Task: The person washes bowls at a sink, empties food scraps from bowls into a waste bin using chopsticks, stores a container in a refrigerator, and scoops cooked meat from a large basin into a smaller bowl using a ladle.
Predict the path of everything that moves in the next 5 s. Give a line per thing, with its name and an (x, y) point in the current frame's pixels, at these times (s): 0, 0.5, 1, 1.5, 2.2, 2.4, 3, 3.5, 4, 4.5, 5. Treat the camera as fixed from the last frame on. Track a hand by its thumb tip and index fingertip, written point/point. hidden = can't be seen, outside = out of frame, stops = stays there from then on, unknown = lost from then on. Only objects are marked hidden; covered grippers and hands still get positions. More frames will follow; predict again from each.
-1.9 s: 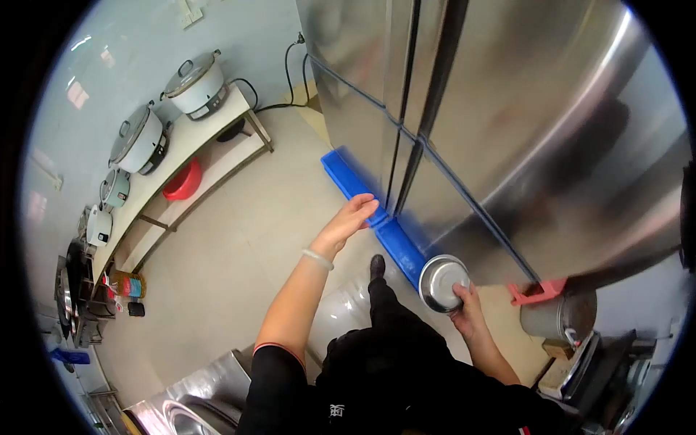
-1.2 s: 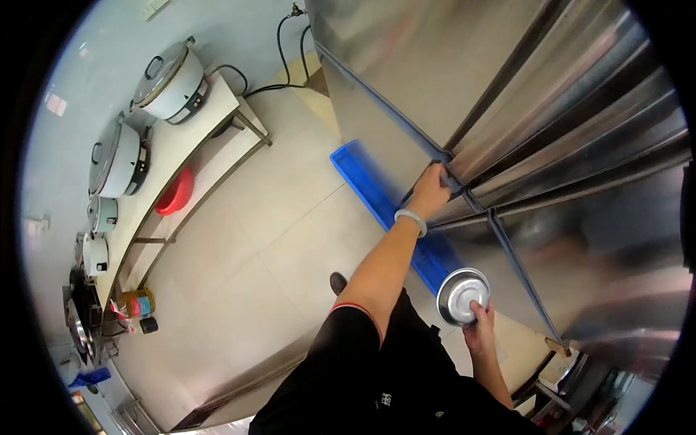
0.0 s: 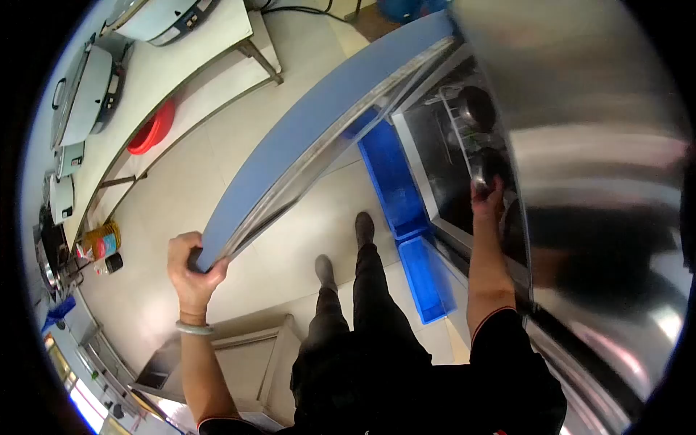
small steel food container: (487, 170) (496, 154) (495, 154) hidden hidden hidden hidden hidden hidden hidden hidden
steel refrigerator door with blue edge: (321, 147) (317, 157) (313, 155) (322, 139) (407, 98) hidden hidden hidden hidden hidden hidden
left hand: (220, 258)/(201, 244) (232, 253)/(209, 240) (231, 261)/(212, 244) (260, 288)/(237, 274) (495, 285)/(504, 256) (507, 351)/(517, 333) (474, 428)/(479, 423) outside outside outside outside
right hand: (496, 178)/(490, 178) (506, 159)/(501, 157) (502, 159)/(498, 162) (408, 272)/(420, 262) (391, 396)/(394, 392) (382, 405)/(384, 401) outside outside outside outside outside

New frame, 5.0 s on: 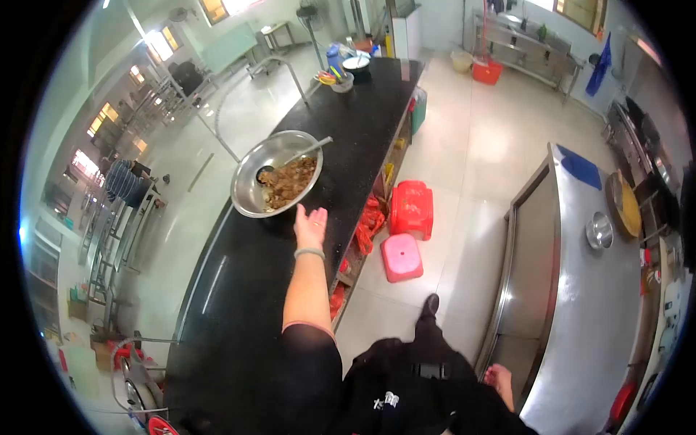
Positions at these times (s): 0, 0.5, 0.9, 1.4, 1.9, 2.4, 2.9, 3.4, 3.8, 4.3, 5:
large steel basin: (276, 174) (279, 172) (322, 164) (502, 163) (555, 177) (565, 172) (567, 170) (562, 175) (559, 180) stops
long-handled steel ladle: (294, 159) (298, 157) (338, 164) (513, 184) (565, 202) (575, 189) (583, 198) (564, 192) (572, 196) (602, 237) (583, 213)
cooked meat pieces: (287, 183) (289, 178) (321, 178) (500, 177) (554, 185) (560, 176) (562, 173) (555, 173) (558, 178) (562, 185) (554, 188)
left hand: (297, 206)/(307, 215) (298, 191)/(300, 189) (321, 200)/(317, 197) (486, 171)/(485, 171) (549, 170)/(546, 166) (549, 157)/(547, 157) (551, 158)/(550, 158) (549, 167)/(549, 168) (546, 170)/(544, 171) stops
right hand: (495, 366)/(496, 362) (515, 253)/(515, 252) (501, 263)/(502, 261) (598, 237)/(599, 253) (613, 246)/(622, 247) (582, 186)/(576, 185) (585, 207)/(587, 206) (577, 193)/(569, 193) (584, 199)/(575, 198) (595, 249)/(598, 249) (583, 217)/(586, 215)

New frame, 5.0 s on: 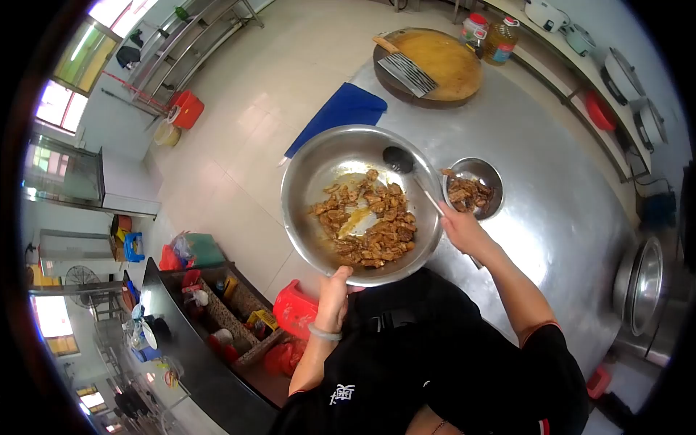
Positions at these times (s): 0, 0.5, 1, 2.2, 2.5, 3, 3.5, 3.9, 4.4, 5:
long-handled steel ladle: (432, 201) (409, 237) (441, 245) (496, 224) (490, 215) (482, 227) (435, 207) (442, 251) (393, 256) (497, 233)
cooked meat pieces: (368, 223) (375, 230) (379, 233) (369, 225) (370, 224) (368, 223) (366, 223) (361, 227) (340, 211) (357, 208)
right hand: (444, 222)/(441, 201) (456, 257)/(438, 239) (461, 256)/(451, 245) (500, 262)/(507, 237) (500, 254)/(501, 230) (499, 266)/(495, 243) (466, 242)/(458, 217) (464, 262)/(448, 245) (413, 262)/(398, 253) (504, 264)/(500, 242)

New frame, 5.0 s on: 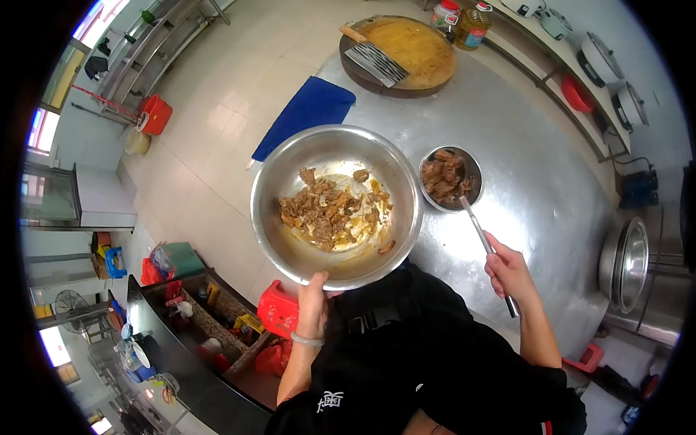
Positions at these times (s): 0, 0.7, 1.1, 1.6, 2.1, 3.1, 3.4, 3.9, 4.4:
long-handled steel ladle: (477, 228) (404, 202) (360, 238) (371, 211) (401, 202) (379, 251) (431, 238) (479, 213) (409, 212)
cooked meat pieces: (329, 210) (329, 210) (337, 213) (362, 225) (364, 224) (330, 219) (372, 204) (449, 181) (449, 181)
right hand: (487, 260)/(482, 236) (424, 230)/(420, 203) (411, 249)/(381, 234) (423, 234)/(401, 215) (437, 227)/(425, 207) (405, 262)/(387, 253) (458, 259)/(442, 246) (486, 253)/(490, 229) (434, 247)/(428, 222)

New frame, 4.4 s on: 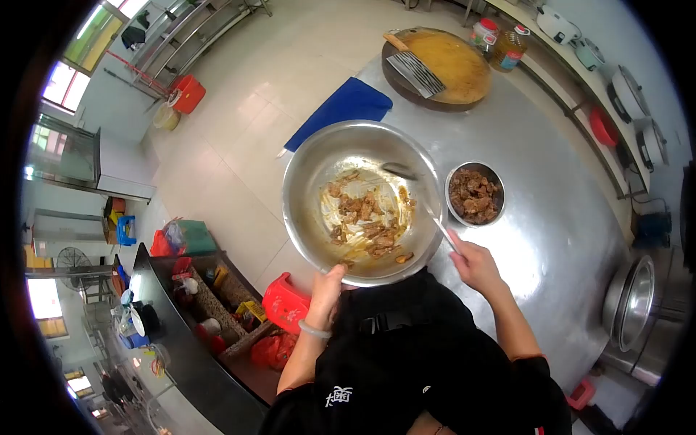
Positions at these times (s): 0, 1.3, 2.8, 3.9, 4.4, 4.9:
long-handled steel ladle: (435, 217) (433, 215) (502, 237) (401, 255) (395, 254) (394, 255)
right hand: (454, 255)/(452, 229) (456, 249)/(448, 227) (503, 272)/(510, 246) (436, 271)/(421, 250) (443, 267)/(421, 253) (444, 263)/(420, 253)

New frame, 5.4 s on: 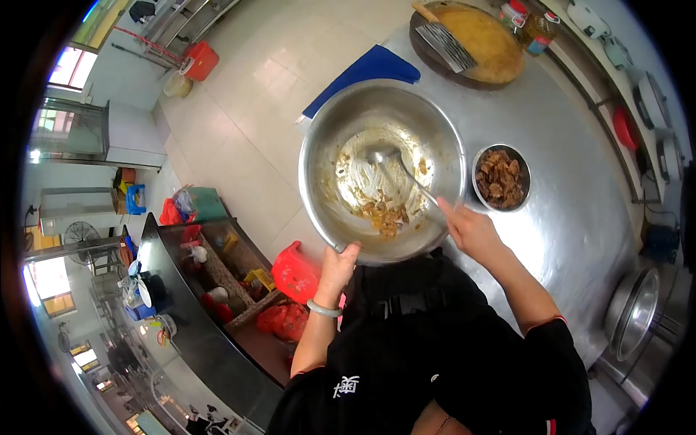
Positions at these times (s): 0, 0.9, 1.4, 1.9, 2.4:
long-handled steel ladle: (422, 188) (431, 251) (447, 196) (521, 227) (466, 218)
left hand: (355, 243)/(355, 237) (371, 251)/(349, 220) (358, 245)/(353, 230) (351, 240)/(347, 226) (352, 239)/(354, 227)
right hand: (453, 227)/(443, 202) (459, 274)/(444, 257) (482, 238)/(465, 213) (520, 268)/(529, 246) (475, 265)/(477, 235)

